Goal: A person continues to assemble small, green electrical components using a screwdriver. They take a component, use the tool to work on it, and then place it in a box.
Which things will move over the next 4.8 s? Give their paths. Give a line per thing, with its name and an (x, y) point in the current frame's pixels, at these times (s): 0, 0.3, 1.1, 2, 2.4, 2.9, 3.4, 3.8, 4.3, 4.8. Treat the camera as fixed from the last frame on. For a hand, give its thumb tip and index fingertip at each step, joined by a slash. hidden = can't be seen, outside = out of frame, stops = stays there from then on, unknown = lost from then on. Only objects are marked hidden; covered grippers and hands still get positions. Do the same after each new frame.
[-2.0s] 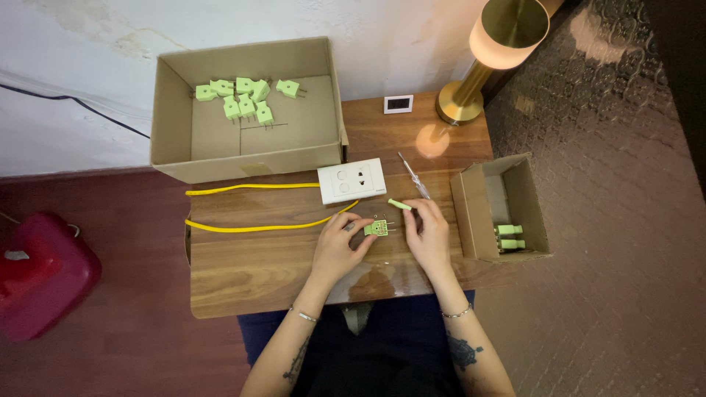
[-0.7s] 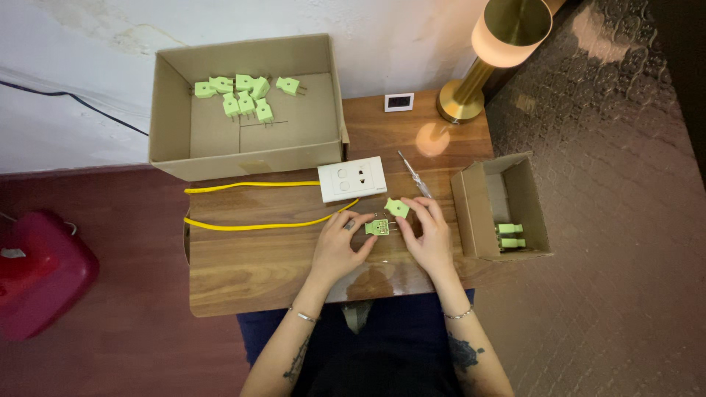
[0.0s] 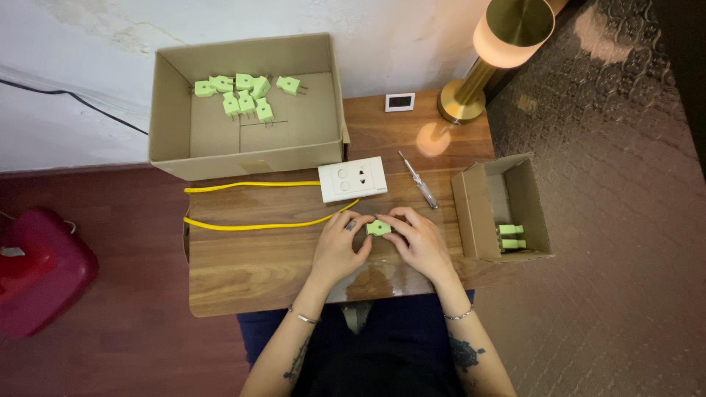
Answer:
left hand: (369, 239)/(374, 221) (368, 239)/(374, 222) (370, 239)/(374, 222) (374, 238)/(370, 230) (363, 229)/(373, 223) (361, 226)/(365, 221) (363, 224)/(362, 223) (362, 226)/(361, 223) (364, 229)/(363, 224) (380, 233)/(377, 227)

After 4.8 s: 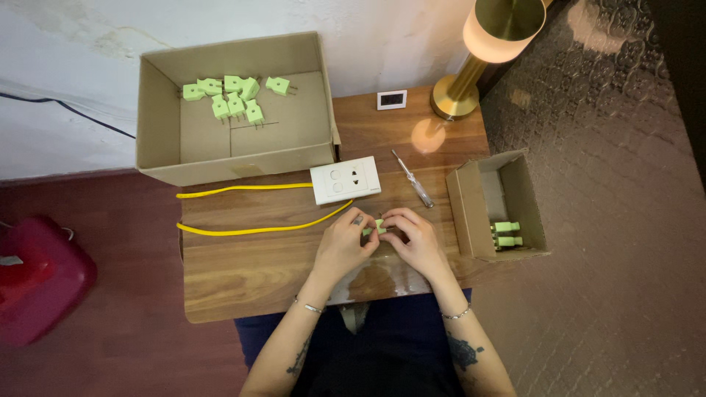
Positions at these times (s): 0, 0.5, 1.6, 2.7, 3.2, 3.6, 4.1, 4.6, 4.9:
green plug body with metal prongs: (377, 228) (377, 228) (378, 231) (370, 213) stops
green plug cover: (377, 227) (377, 227) (378, 230) (370, 212) (370, 212) (369, 212) (369, 212) (374, 216) (374, 216)
left hand: (374, 234)/(371, 229) (374, 237)/(370, 229) (367, 236)/(374, 229) (370, 222)/(368, 214) (371, 222)/(368, 214) (370, 221)/(367, 214) (371, 221)/(367, 215) (375, 228)/(373, 220) (376, 227)/(372, 220)
right hand: (382, 234)/(383, 228) (381, 234)/(381, 227) (378, 237)/(380, 224) (384, 216)/(383, 213) (384, 217)/(380, 216) (381, 219)/(379, 218) (384, 215)/(382, 215) (378, 222)/(376, 223) (379, 222)/(375, 224)

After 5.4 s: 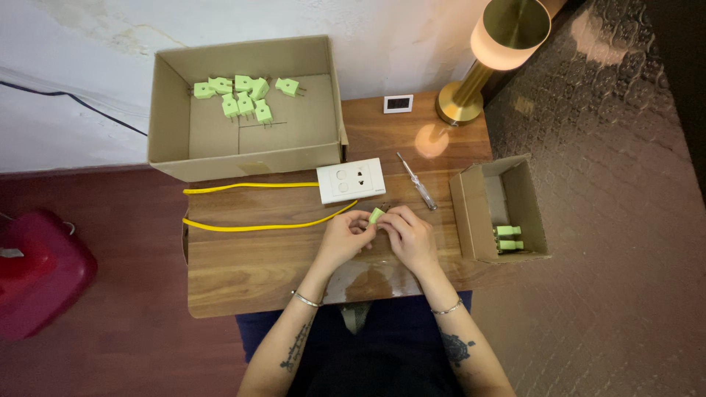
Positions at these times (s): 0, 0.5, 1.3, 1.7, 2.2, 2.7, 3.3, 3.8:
clear-handled screwdriver: (417, 181) (417, 181) (417, 181) (417, 181) (416, 180) (412, 187) (413, 229) (406, 233)
right hand: (382, 222)/(379, 224) (383, 221)/(380, 224) (384, 220)/(382, 223) (382, 221)/(379, 223) (411, 204)/(412, 192) (414, 200)/(421, 198) (426, 245)/(421, 235) (417, 247)/(409, 238)

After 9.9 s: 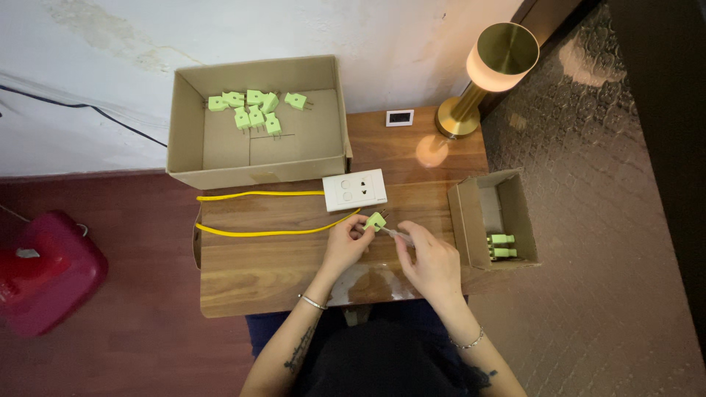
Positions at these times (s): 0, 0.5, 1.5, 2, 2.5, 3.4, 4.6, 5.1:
right hand: (400, 241)/(400, 229) (400, 248)/(401, 240) (397, 244)/(401, 240) (392, 238)/(406, 243) (398, 246)/(401, 242) stops

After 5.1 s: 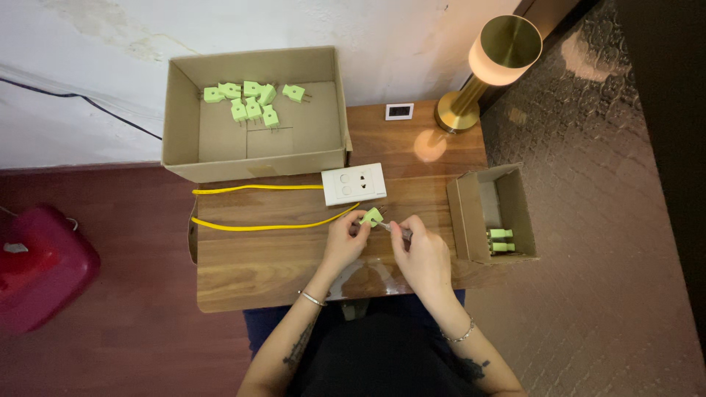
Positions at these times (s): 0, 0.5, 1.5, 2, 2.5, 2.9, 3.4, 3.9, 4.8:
green plug body with metal prongs: (372, 217) (375, 215) (373, 214) (429, 217) hidden hidden hidden hidden (498, 234)
green plug cover: (373, 217) (375, 215) (373, 214) (430, 217) hidden hidden hidden hidden (498, 234)
clear-handled screwdriver: (399, 230) (423, 226) (413, 195) (416, 191) (409, 197) stops
left hand: (367, 224)/(370, 216) (370, 222)/(371, 215) (369, 221)/(368, 214) (429, 222)/(433, 206) (503, 219)/(506, 221) (491, 231)/(492, 227) (494, 226)/(488, 220) (496, 224)/(493, 223) (291, 105)/(292, 99)
right hand: (392, 229)/(401, 234) (427, 230)/(430, 229) (411, 208)/(419, 203) (413, 213)/(422, 199) (417, 204)/(423, 200) (429, 201)/(431, 200) (430, 201)/(430, 198) (428, 201)/(428, 198) (419, 204)/(419, 201)

